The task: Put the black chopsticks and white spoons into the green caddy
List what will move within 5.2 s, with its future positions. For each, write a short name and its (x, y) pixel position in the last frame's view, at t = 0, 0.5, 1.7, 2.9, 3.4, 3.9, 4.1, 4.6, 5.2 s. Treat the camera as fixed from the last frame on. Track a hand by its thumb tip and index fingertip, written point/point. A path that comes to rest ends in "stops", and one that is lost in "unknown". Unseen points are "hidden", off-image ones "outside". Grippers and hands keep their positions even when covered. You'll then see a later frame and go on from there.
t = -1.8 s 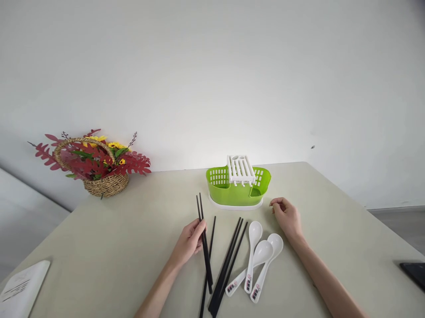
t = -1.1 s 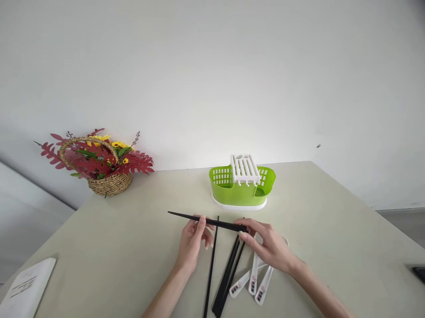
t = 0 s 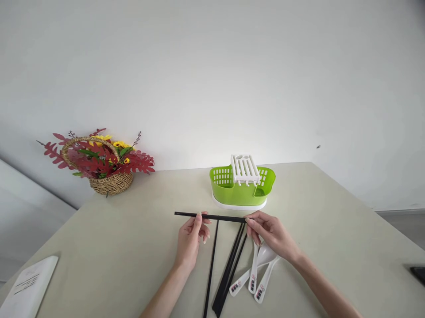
pair of black chopsticks: (212, 216) (212, 216) (226, 165) (231, 167) stops
pair of black chopsticks: (212, 265) (212, 265) (212, 265) (212, 265) (212, 265) (219, 257) (224, 259) (235, 257) (222, 253)
left hand: (201, 214)/(207, 215) (199, 215)/(203, 217) (236, 162)/(225, 169) (214, 173)/(214, 168) (219, 228)/(213, 216) (221, 273)/(217, 243) (228, 270)/(225, 240) (227, 262)/(227, 238) (217, 251)/(217, 248)
right hand: (249, 220)/(246, 224) (255, 213)/(248, 216) (280, 196)/(277, 202) (278, 199)/(276, 204) stops

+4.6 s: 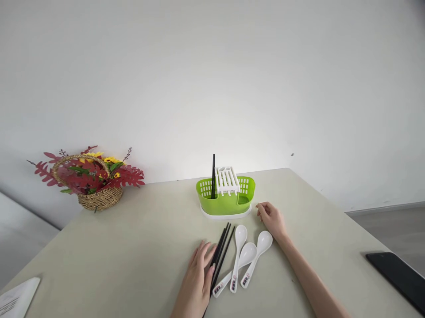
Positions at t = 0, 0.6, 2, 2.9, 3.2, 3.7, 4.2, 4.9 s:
pair of black chopsticks: (215, 260) (205, 258) (197, 221) (194, 221) stops
left hand: (211, 268)/(212, 244) (202, 258)/(202, 255) (192, 218)/(190, 217) (197, 223)/(193, 226) (198, 224)/(195, 226) (204, 228)/(202, 228) (204, 228)/(203, 228) (199, 225)/(200, 227)
right hand: (258, 205)/(257, 210) (258, 205)/(257, 210) (256, 207)/(255, 212) (231, 233)/(223, 229) (230, 234)/(222, 230) (228, 236)/(220, 233) stops

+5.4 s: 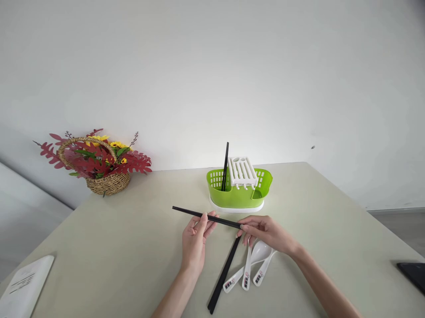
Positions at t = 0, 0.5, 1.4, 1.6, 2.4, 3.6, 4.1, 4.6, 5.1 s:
pair of black chopsticks: (208, 217) (207, 217) (196, 210) (177, 196) (218, 167) (226, 167) stops
pair of black chopsticks: (226, 267) (226, 267) (226, 267) (226, 267) (226, 267) (226, 267) (229, 265) (209, 244) (213, 235)
left hand: (206, 214)/(207, 219) (206, 215)/(208, 218) (182, 204)/(183, 204) (166, 191)/(166, 191) (221, 159)/(215, 162) (208, 187)/(211, 191) (240, 241)/(235, 239) (219, 237)/(220, 238) (221, 237)/(227, 236)
right hand: (244, 228)/(236, 228) (244, 226)/(239, 227) (254, 217)/(243, 214) (268, 212)/(255, 207) (298, 195)/(284, 191) (290, 196)/(282, 193) (285, 197)/(281, 195) stops

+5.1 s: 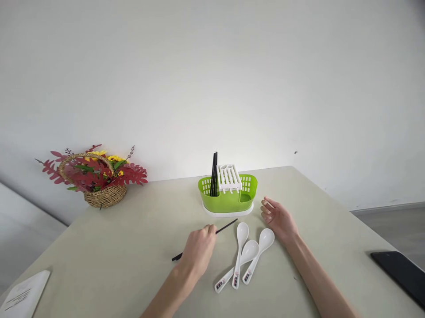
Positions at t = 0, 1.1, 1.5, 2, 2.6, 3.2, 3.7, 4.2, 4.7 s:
pair of black chopsticks: (205, 239) (213, 221) (215, 221) (216, 222) (216, 222) (213, 221) (208, 218) (204, 213) (200, 201)
left hand: (213, 240)/(218, 239) (201, 217)/(201, 213) (204, 216)/(203, 215) (205, 216)/(203, 216) (206, 216)/(203, 217) (203, 216)/(201, 217) (201, 214)/(198, 216) (192, 209)/(193, 209) (192, 194)/(191, 194)
right hand: (269, 200)/(267, 199) (239, 235)/(233, 227) (240, 237)/(234, 228) (239, 240)/(237, 230) (240, 241)/(237, 231) (238, 239)/(237, 229) (237, 225)/(244, 232) (239, 223)/(244, 230) (239, 223)/(234, 224)

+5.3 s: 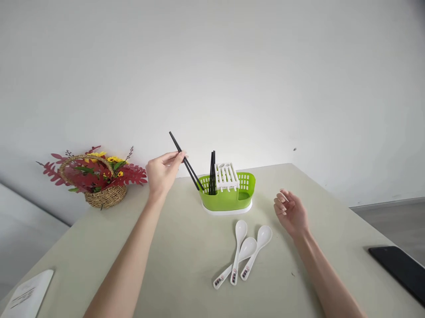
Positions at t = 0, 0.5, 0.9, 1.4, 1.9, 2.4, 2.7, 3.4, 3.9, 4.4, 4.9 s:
pair of black chopsticks: (187, 163) (200, 165) (204, 173) (206, 174) stops
white plastic soup spoon: (238, 249) (238, 249) (238, 249) (238, 249) (238, 249) (238, 249) (238, 248) (238, 248) (195, 221) (181, 174) (199, 181)
left hand: (184, 154)/(184, 155) (199, 155)/(200, 159) (207, 168)/(206, 171) (210, 169)/(208, 170) (201, 173)/(200, 172) (237, 232)/(236, 227) (239, 226)/(239, 221) (240, 225)/(239, 227) (193, 197)/(195, 194) (169, 170)/(164, 167) (196, 182)/(195, 182)
right hand: (285, 193)/(281, 193) (273, 193)/(271, 194) (271, 194)/(268, 194) (269, 194)/(267, 195) (268, 195)/(267, 196) stops

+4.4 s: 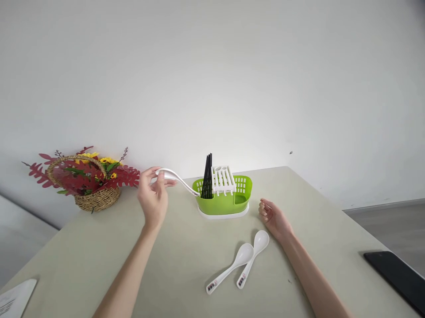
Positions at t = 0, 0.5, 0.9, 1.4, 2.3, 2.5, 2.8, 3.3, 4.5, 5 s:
white plastic soup spoon: (177, 178) (195, 185) (194, 187) (197, 187) stops
white plastic soup spoon: (232, 267) (232, 267) (232, 267) (232, 267) (232, 267) (232, 267) (233, 269) (231, 268) (223, 261) (213, 272)
left hand: (164, 173)/(159, 170) (192, 186)/(192, 185) (188, 187)/(192, 185) (184, 188)/(195, 176) (234, 250)/(232, 252) (238, 260)/(233, 256) (238, 269)/(233, 258) (236, 268)/(232, 253) (227, 255)/(230, 236) (224, 251)/(225, 242)
right hand: (263, 200)/(263, 202) (262, 199)/(263, 202) (262, 200)/(262, 202) (262, 200)/(262, 202) (261, 201)/(261, 204) (261, 201)/(261, 204) (261, 201)/(261, 203) (261, 202)/(261, 204) (261, 202)/(261, 204) (266, 210)/(265, 211)

